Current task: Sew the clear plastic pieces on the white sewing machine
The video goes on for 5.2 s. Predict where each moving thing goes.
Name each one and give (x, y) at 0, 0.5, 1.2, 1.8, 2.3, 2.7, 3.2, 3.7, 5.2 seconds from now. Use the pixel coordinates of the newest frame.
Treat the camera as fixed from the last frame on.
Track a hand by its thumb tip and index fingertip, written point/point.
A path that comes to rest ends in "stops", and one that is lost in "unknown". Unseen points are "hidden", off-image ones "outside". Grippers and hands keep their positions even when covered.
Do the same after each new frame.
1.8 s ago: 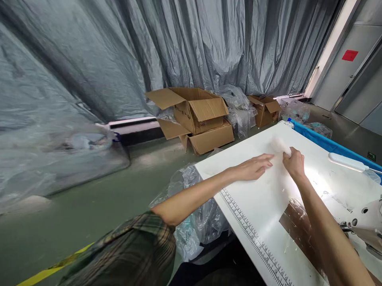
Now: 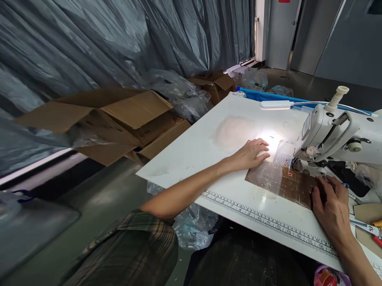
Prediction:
clear plastic piece: (274, 163) (270, 166) (275, 178) (278, 166) (282, 168) (285, 172) stops
left hand: (268, 157)/(268, 156) (273, 160)/(267, 160) (274, 160)/(275, 163) (282, 141)/(289, 141) (284, 175)/(291, 172) (285, 175)/(285, 176) (286, 181)/(284, 182) stops
right hand: (314, 187)/(316, 174) (313, 190)/(306, 183) (285, 190)/(280, 186) (291, 172)/(291, 174) (292, 183)/(288, 183) (302, 175)/(294, 173) (296, 181)/(287, 170) (297, 182)/(287, 173) (294, 189)/(284, 182)

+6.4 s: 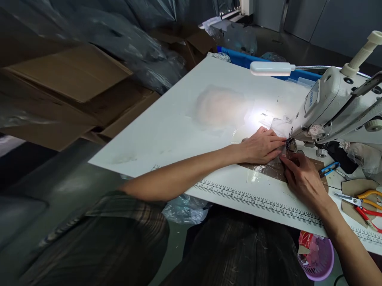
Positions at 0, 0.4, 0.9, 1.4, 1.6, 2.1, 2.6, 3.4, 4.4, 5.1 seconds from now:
clear plastic piece: (279, 141) (280, 141) (280, 140) (280, 141) (280, 141) (280, 138) (279, 135) (279, 133) (280, 129) (274, 107)
left hand: (281, 150)/(285, 146) (280, 152)/(284, 148) (281, 153)/(285, 148) (276, 158)/(277, 160) (276, 160)/(276, 162) (274, 164)/(274, 164) (274, 163)/(277, 160) (279, 162)/(279, 151) (282, 148)/(285, 135) (268, 108)/(275, 109)
right hand: (288, 167)/(279, 157) (288, 167)/(279, 157) (288, 165)/(280, 157) (289, 165)/(280, 156) (290, 165)/(280, 157) (289, 165)/(281, 156) (288, 163)/(281, 153) (289, 160)/(284, 150) (302, 164)/(298, 157) (297, 169)/(295, 155)

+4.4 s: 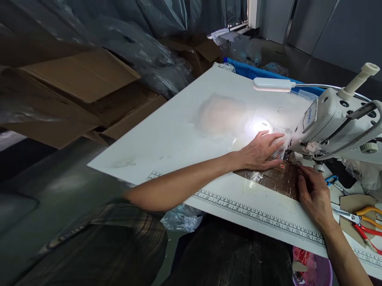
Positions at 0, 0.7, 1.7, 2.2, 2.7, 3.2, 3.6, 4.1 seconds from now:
clear plastic piece: (279, 140) (275, 118) hidden hidden hidden hidden hidden hidden
clear plastic piece: hidden hidden (219, 116) (231, 126) (229, 127) (233, 133) (146, 85) (261, 181)
left hand: (281, 160)/(284, 146) (269, 119)/(275, 120) (224, 122)/(224, 126) (236, 131)/(236, 130) (227, 121)/(226, 129) (232, 135)/(231, 138) (119, 66)/(141, 80) (266, 225)/(264, 215)
right hand: (300, 177)/(296, 169) (295, 181)/(294, 167) (293, 184)/(293, 169) (294, 183)/(293, 168) (294, 182)/(293, 168) (238, 162)/(234, 141) (232, 154)/(229, 139) (298, 187)/(290, 182)

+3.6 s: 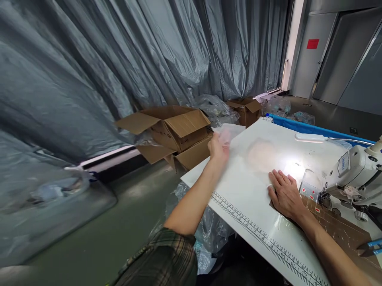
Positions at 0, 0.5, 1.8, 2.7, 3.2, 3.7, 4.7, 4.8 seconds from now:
clear plastic piece: (227, 134) (297, 218) (305, 213) (306, 216) (306, 206) (305, 200) (309, 208) (309, 208)
left hand: (220, 126)/(226, 132) (305, 274)/(301, 261) (295, 201)/(299, 202) (315, 213)/(311, 217) (309, 197)/(304, 199) (315, 190)/(313, 187) (309, 208)/(310, 212) (306, 209)/(309, 214)
right hand: (270, 186)/(268, 173) (340, 233)/(329, 224) (312, 238)/(321, 246) (318, 218)/(317, 217) (308, 214)/(311, 227) (320, 213)/(310, 200) (321, 229)/(307, 218) (323, 229)/(308, 220)

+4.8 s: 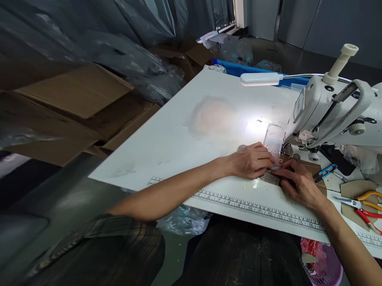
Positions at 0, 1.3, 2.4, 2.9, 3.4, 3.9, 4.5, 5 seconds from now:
clear plastic piece: (272, 163) (273, 162) (272, 161) (272, 161) (273, 160) (275, 148) stops
left hand: (268, 164)/(272, 168) (273, 175)/(273, 173) (274, 173)/(275, 159) (273, 171)/(271, 162) (276, 167)/(275, 156) (278, 158)/(280, 150) (277, 157)/(281, 150) (276, 155)/(278, 151)
right hand: (284, 177)/(271, 173) (286, 170)/(276, 161) (287, 178)/(274, 173) (287, 178)/(274, 172) (287, 178)/(274, 172) (286, 172)/(276, 163) stops

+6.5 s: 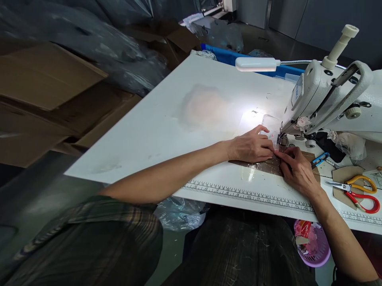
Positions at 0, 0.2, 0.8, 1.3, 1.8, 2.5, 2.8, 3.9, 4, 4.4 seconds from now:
clear plastic piece: (270, 137) (270, 136) (270, 133) (268, 131) (269, 131) (268, 126) (269, 126) (283, 90) hidden hidden
left hand: (272, 155)/(268, 158) (271, 155)/(269, 158) (268, 158)/(269, 157) (266, 159)/(269, 156) (269, 159)/(270, 150) (273, 159)/(272, 142) (273, 158)/(273, 140) (287, 95)/(282, 96) unknown
right hand: (283, 160)/(272, 151) (282, 160)/(273, 151) (282, 160)/(273, 151) (280, 157)/(274, 148) (280, 157)/(275, 147) (292, 138)/(288, 151) (291, 149)/(292, 145) (287, 155)/(283, 147) stops

